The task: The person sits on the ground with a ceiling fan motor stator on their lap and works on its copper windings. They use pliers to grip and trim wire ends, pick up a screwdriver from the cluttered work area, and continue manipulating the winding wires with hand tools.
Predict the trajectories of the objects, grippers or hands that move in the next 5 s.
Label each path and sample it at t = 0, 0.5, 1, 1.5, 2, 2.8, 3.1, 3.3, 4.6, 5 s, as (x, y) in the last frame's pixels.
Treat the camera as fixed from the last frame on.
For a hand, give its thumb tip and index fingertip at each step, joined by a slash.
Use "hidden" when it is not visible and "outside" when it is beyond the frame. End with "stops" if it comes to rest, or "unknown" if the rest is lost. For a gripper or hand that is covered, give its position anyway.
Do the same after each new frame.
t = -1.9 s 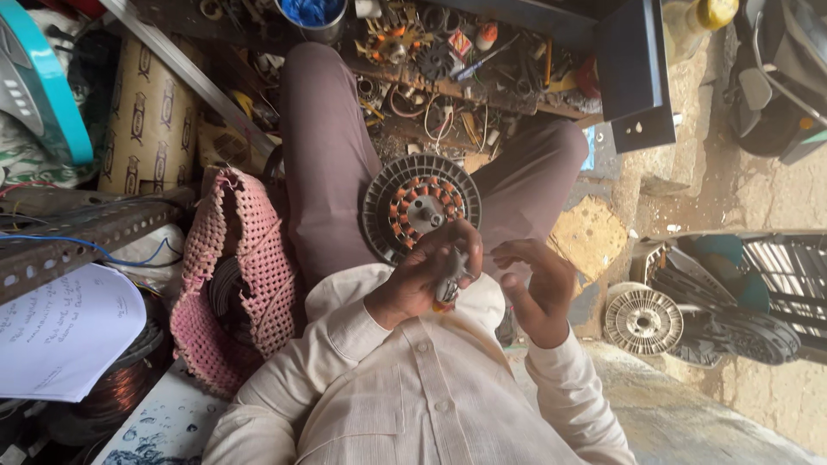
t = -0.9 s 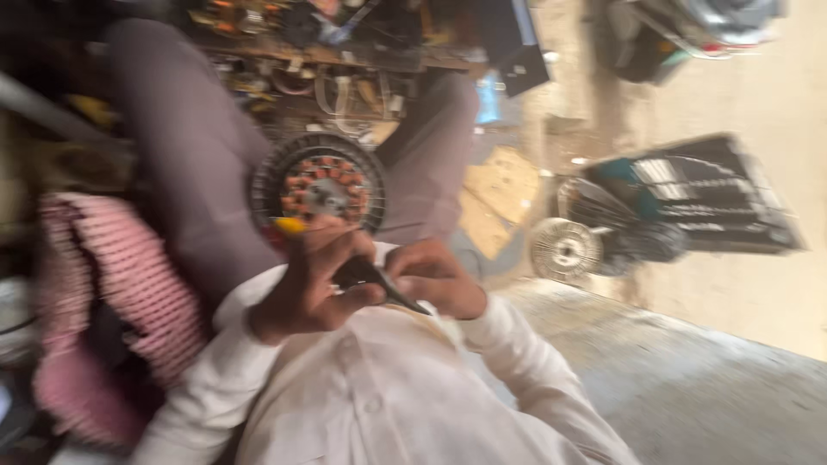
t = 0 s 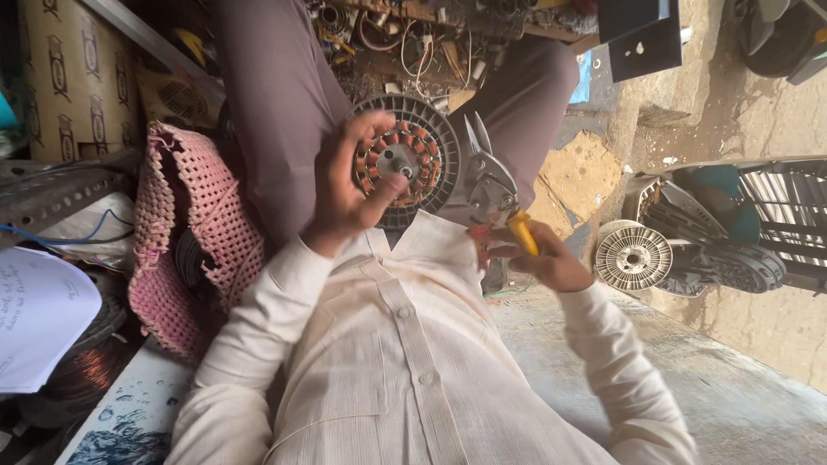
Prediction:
metal snips with red and yellow handles: (492, 194) (475, 227) (465, 225) (467, 219) (459, 225) (444, 243) (443, 242) (442, 232) (452, 223) (480, 235)
round fan motor stator with copper windings: (398, 161) (390, 152) (390, 147) (391, 145) (379, 148) (369, 150) (371, 152) stops
left hand: (402, 177)/(383, 121) (432, 147)/(424, 125) (433, 135)/(423, 118) (429, 127)/(420, 116) (419, 136)/(413, 117) (413, 148)/(407, 114) (415, 146)/(408, 114) (417, 134)/(411, 107) (420, 126)/(410, 105) (415, 136)/(408, 116)
right hand: (513, 270)/(490, 230) (521, 285)/(488, 253) (502, 281)/(480, 249) (496, 267)/(476, 245) (469, 256)/(464, 247) (424, 264)/(453, 259) (441, 277)/(451, 276) (464, 272)/(453, 255) (478, 256)/(479, 235) (514, 266)/(518, 252)

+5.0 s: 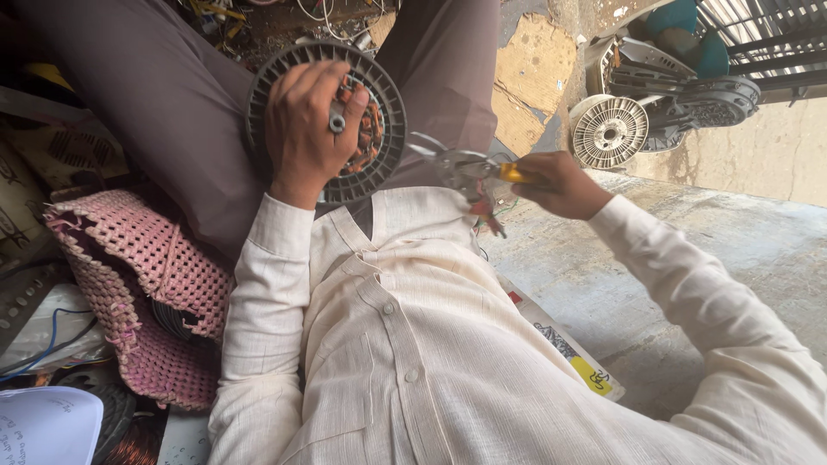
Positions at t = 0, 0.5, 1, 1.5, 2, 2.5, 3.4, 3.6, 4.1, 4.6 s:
metal snips with red and yellow handles: (468, 171) (419, 78) (424, 60) (429, 57) (406, 88) (412, 90) (365, 65) (37, 166) (238, 70) (227, 80)
round fan motor stator with copper windings: (326, 121) (338, 134) stops
small red handle-grip piece: hidden hidden hidden hidden hidden hidden (435, 126) (458, 126) (542, 142) hidden
left hand: (363, 91)/(346, 69) (395, 190)/(341, 123) (398, 190)/(369, 142) (393, 181)/(373, 158) (398, 184)/(374, 157) (394, 184)/(382, 159) (356, 172)/(336, 141) (236, 199)/(217, 177) (288, 173)/(280, 149) (284, 179)/(274, 160)
right hand: (513, 191)/(512, 175) (454, 151)/(445, 131) (449, 142)/(434, 133) (436, 154)/(434, 111) (413, 185)/(411, 112) (430, 162)/(402, 143) (432, 166)/(424, 159) (467, 132)/(456, 122) (531, 103)/(527, 94) (477, 238)/(481, 233)

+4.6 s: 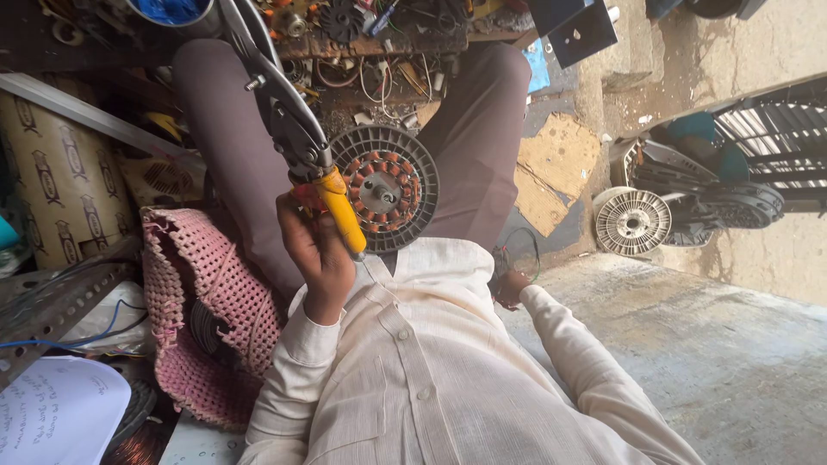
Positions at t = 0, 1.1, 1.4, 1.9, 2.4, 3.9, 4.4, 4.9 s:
metal snips with red and yellow handles: (300, 136) (408, 151) (415, 126) (436, 105) (441, 90) (430, 105) (421, 110) (435, 102)
left hand: (326, 213)/(321, 198) (394, 221)/(378, 190) (396, 209)/(390, 185) (391, 209)/(400, 182) (390, 213)/(399, 180) (394, 217)/(400, 180) (421, 233)/(421, 202) (444, 245)/(419, 210)
right hand: (491, 303)/(495, 300) (392, 251)/(393, 202) (439, 226)/(425, 193) (468, 226)/(446, 189) (468, 213)/(450, 170) (458, 228)/(425, 172) (471, 217)/(415, 153) (460, 218)/(438, 184)

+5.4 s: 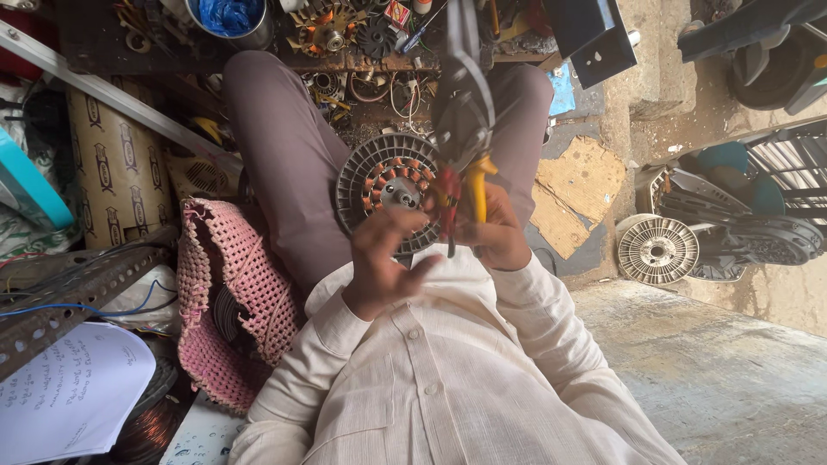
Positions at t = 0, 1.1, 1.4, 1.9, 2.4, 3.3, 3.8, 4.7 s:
metal snips with red and yellow handles: (464, 123) (427, 198) (430, 198) (425, 199) (427, 201) (501, 238) (487, 249) (479, 239)
left hand: (445, 254)/(426, 214) (416, 188)/(422, 150) (419, 184)/(427, 150) (414, 186)/(417, 152) (418, 188)/(420, 156) (425, 221)/(406, 148) (432, 179)/(422, 165) (435, 180)/(423, 163)
right hand: (461, 235)/(440, 192) (474, 268)/(425, 231) (463, 268)/(442, 246) (479, 249)/(420, 228) (461, 259)/(429, 237) (533, 277)/(509, 260) (516, 284)/(490, 267) (504, 273)/(485, 259)

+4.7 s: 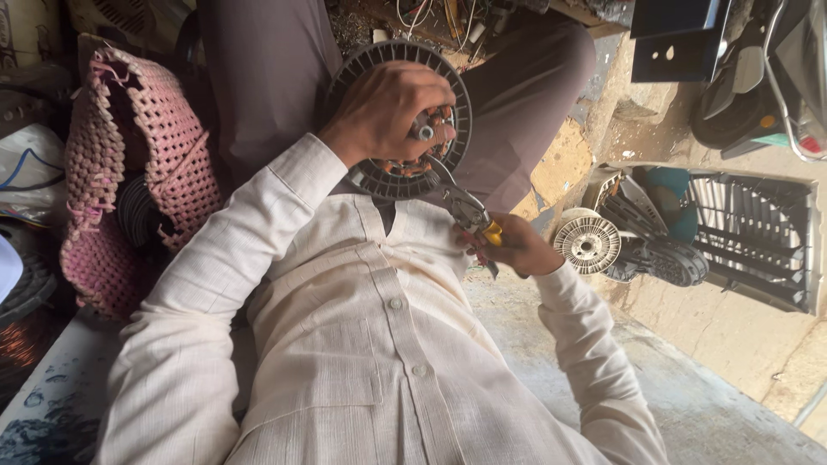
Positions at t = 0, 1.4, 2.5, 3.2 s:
metal snips with red and yellow handles: (465, 209) (446, 218) hidden hidden
round fan motor stator with copper windings: (399, 120) (371, 116) (405, 108) (403, 105)
left hand: (453, 136)/(444, 108) (423, 143)/(429, 103) (432, 127)/(431, 97) (411, 117)/(408, 81)
right hand: (481, 252)/(465, 232) (433, 238)/(451, 242) unknown

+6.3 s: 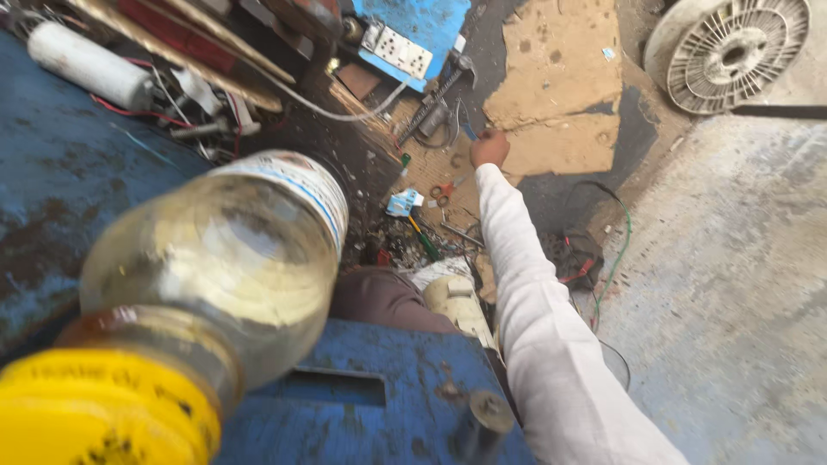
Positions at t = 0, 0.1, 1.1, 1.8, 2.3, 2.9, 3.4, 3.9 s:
small blue-handled cutting pliers: (468, 130) (488, 162) outside outside outside outside outside outside
right hand: (476, 117)/(478, 104) (487, 151)/(489, 145) outside outside outside outside outside outside

